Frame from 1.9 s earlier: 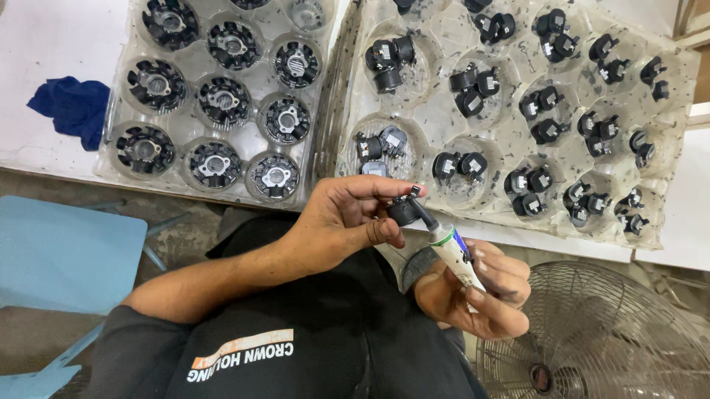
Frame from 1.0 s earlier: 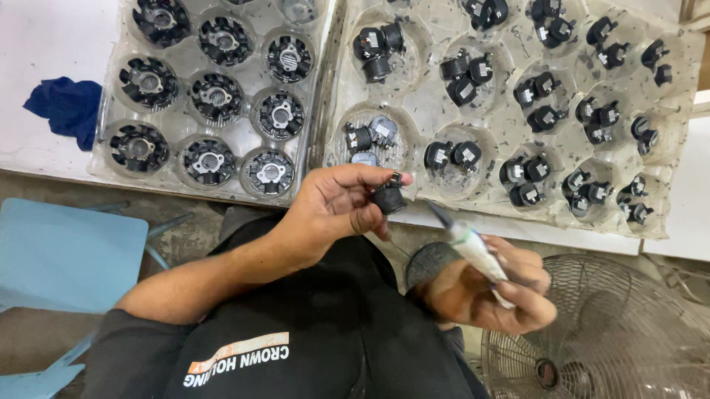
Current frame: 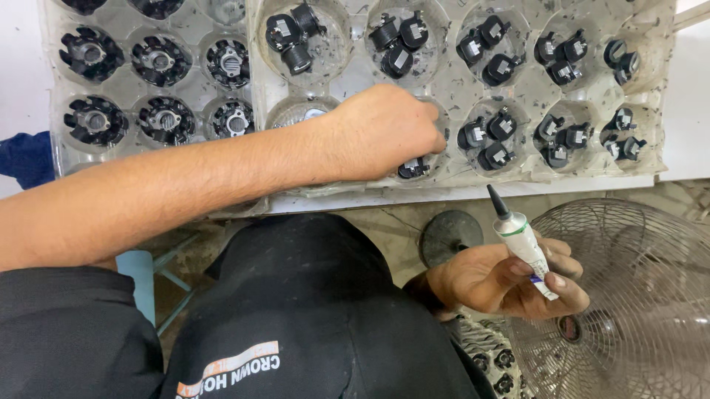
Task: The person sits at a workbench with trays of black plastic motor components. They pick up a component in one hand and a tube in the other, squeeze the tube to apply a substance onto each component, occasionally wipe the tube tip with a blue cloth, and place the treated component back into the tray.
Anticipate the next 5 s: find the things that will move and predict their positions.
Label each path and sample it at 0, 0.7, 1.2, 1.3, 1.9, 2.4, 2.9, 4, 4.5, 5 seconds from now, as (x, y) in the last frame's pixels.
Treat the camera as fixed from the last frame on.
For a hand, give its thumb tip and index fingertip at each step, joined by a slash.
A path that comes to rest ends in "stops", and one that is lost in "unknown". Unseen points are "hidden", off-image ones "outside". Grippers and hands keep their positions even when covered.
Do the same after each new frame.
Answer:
white and blue adhesive tube: (522, 244) (495, 206) (468, 181) (453, 185) (417, 203) (394, 216) (380, 215) (396, 217) stops
black plastic motor component: hidden hidden (312, 135) (309, 142) (308, 153) (311, 151) (302, 143) (320, 159) (320, 157) (319, 154)
left hand: (404, 155)/(416, 148) (327, 125)/(328, 107) (311, 159)/(329, 117) (307, 163)/(325, 112) (335, 178)/(315, 117) (321, 171)/(309, 124) (313, 164)/(301, 117) (315, 180)/(323, 133) stops
right hand: (536, 260)/(552, 277) (510, 224)/(528, 237) (475, 192)/(502, 196) (463, 198)/(489, 198) (421, 223)/(457, 223) (390, 229)/(414, 252) (376, 227)/(379, 260) (389, 231)/(428, 245) stops

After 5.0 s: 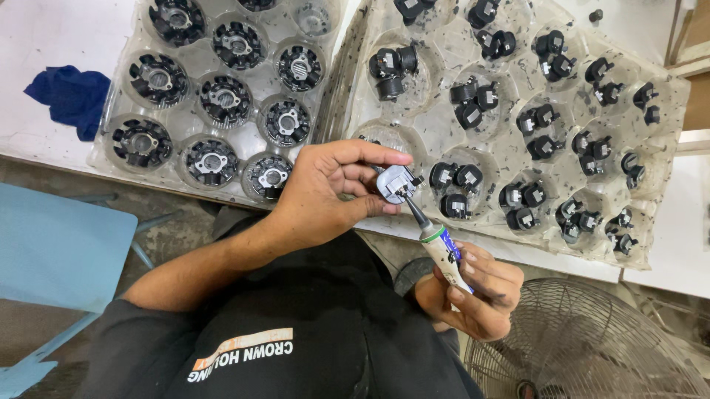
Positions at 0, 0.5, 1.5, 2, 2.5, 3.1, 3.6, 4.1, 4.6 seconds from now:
white and blue adhesive tube: (444, 254) (459, 262) (459, 255) (513, 258) (505, 257) (464, 284) (376, 270) (355, 255) (351, 256)
black plastic motor component: (396, 183) (403, 207) (405, 212) (405, 170) (395, 175) stops
black plastic motor component: hidden (370, 152) (370, 152) (372, 154) (374, 155) (386, 143) (308, 179) (299, 173) (292, 173)
left hand: (385, 202)/(405, 162) (398, 230)/(413, 185) (396, 228)/(418, 199) (396, 189)/(407, 157) (360, 162)/(370, 146) (384, 166)/(401, 132) (309, 202)/(298, 153) (291, 190)/(309, 151) (289, 193)/(305, 152)
right hand: (440, 264)/(465, 286) (462, 272)/(485, 298) (465, 258)/(492, 288) (521, 270)/(539, 296) (506, 269)/(531, 292) (457, 298)/(484, 313) (373, 278)/(400, 307) (332, 270)/(368, 290) (318, 285)/(365, 295)

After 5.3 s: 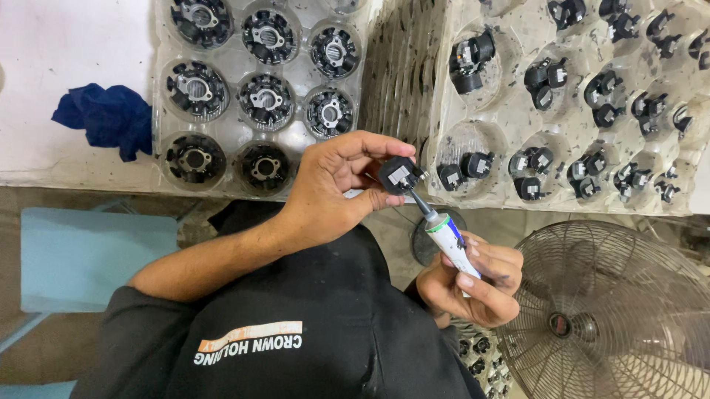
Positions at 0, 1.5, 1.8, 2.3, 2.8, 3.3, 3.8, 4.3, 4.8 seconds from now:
white and blue adhesive tube: (450, 244) (543, 261) (566, 251) (576, 232) (599, 225) (546, 236) stops
black plastic motor component: (398, 175) (449, 145) (465, 140) stops
black plastic motor component: (450, 176) (450, 176) (450, 176) (475, 192) (506, 212) (499, 190) (498, 197) (495, 196) (490, 191)
left hand: (395, 198)/(407, 154) (442, 163)/(455, 127) (443, 138)/(457, 126) (449, 190)/(444, 166) (498, 233)/(525, 199) (494, 207)/(506, 172) (476, 210)/(508, 178) (479, 212)/(505, 176) (482, 210)/(498, 171)
right hand: (432, 254)/(471, 272) (543, 265)/(563, 293) (567, 261)/(589, 282) (581, 247)/(602, 257) (609, 238)/(621, 238) (553, 244)/(579, 255) (542, 242)/(573, 259) (565, 274)/(575, 261) (542, 268)/(570, 259)

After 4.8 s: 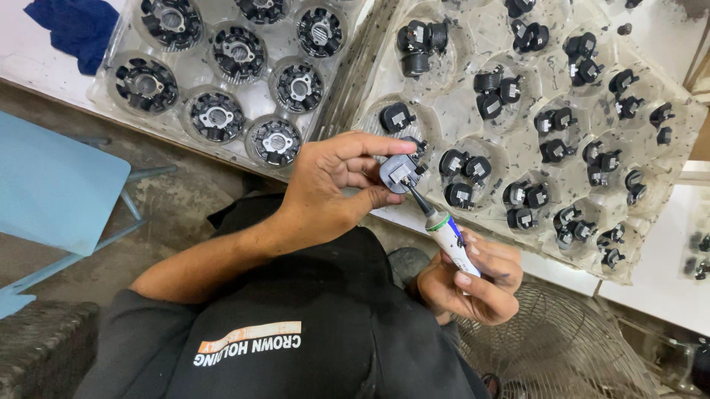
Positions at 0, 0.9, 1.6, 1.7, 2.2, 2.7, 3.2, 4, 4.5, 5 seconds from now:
white and blue adhesive tube: (450, 241) (463, 240) (493, 245) (507, 250) (510, 233) (522, 239) (526, 262) (520, 251) (470, 242) (461, 236)
black plastic motor component: (399, 173) (410, 194) (395, 174) (390, 152) (375, 147) (377, 152) stops
black plastic motor component: (509, 90) (509, 90) (509, 90) (509, 90) (509, 90) (509, 90) (497, 115) (469, 174) (425, 169) (420, 167)
left hand: (389, 193)/(408, 150) (399, 211)/(421, 178) (390, 193)/(405, 150) (385, 174)/(397, 133) (381, 159)/(362, 133) (406, 170)/(388, 121) (505, 100)/(528, 77) (458, 204)/(495, 143) (417, 188)/(434, 151) (405, 186)/(434, 148)
right hand: (434, 270)/(469, 272) (463, 246)/(486, 273) (492, 247)/(519, 275) (504, 251)/(531, 278) (513, 239)/(536, 260) (527, 248)/(545, 269) (532, 273)/(546, 290) (517, 258)/(535, 276) (473, 251)/(495, 273) (449, 237)/(469, 266)

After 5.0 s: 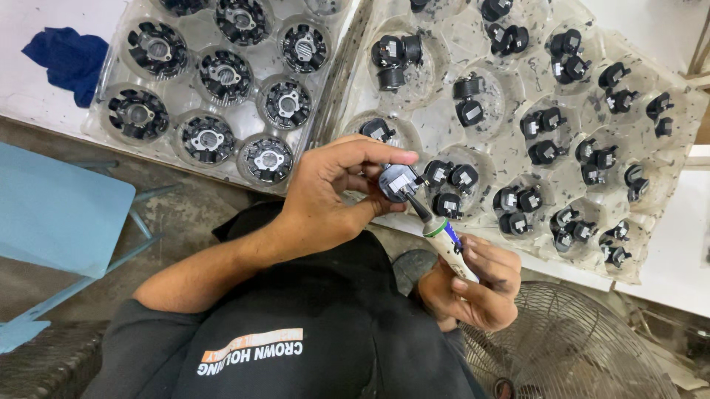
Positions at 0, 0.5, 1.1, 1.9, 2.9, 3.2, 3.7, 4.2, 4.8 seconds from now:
white and blue adhesive tube: (449, 247) (452, 244) (458, 247) (465, 255) (550, 276) (541, 279) (478, 218) (345, 181) (159, 125)
blue cloth: (69, 60) (69, 60) (69, 60) (69, 60) (69, 60) (69, 60) (69, 60) (71, 59) (46, 37)
black plastic motor component: (398, 182) (397, 179) (397, 183) (409, 211) (475, 124) (483, 113) (492, 99) stops
left hand: (387, 200)/(411, 162) (392, 198)/(411, 159) (401, 205)/(415, 158) (401, 229)/(424, 191) (469, 147)/(488, 106) (486, 112)/(493, 95) (464, 98)/(452, 76) (37, 35)/(7, 19) (39, 53)/(10, 35)
right hand: (436, 249)/(459, 277) (420, 282)/(460, 276) (450, 260)/(475, 279) (447, 267)/(479, 286) (549, 285)/(566, 310) (542, 286)/(555, 311) (478, 224)/(502, 249) (349, 186)/(362, 207) (180, 129)/(182, 128)

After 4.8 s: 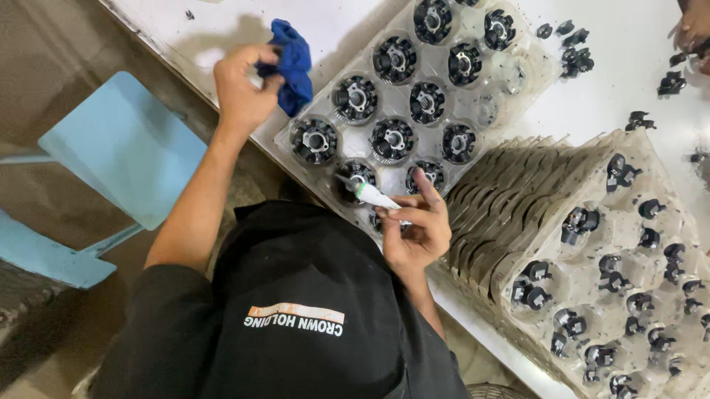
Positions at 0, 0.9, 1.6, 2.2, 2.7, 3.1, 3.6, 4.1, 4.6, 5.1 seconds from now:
white and blue adhesive tube: (376, 196) (367, 183) (391, 197) (385, 198) (404, 204) (338, 191) (315, 204) (311, 216) (358, 183) (360, 175)
blue cloth: (290, 67) (340, 121) (279, 92) (289, 90) (287, 84) (303, 91) (333, 165) (316, 200) (331, 148) (335, 145)
left hand: (278, 76)/(274, 60) (342, 115)/(338, 92) (265, 39)/outside (292, 80)/(271, 46) (272, 86)/(277, 84) (282, 87)/(279, 80) (319, 196)/(320, 181) (330, 204)/(324, 185) (317, 162)/(320, 130) (318, 165)/(325, 130)
right hand: (389, 206)/(398, 210) (374, 191)/(383, 186) (396, 205)/(411, 201) (390, 206)/(403, 202) (409, 214)/(432, 215) (348, 199)/(356, 196) (334, 195)/(325, 195) (337, 206)/(325, 213) (365, 192)/(385, 191) (362, 181)/(377, 168)

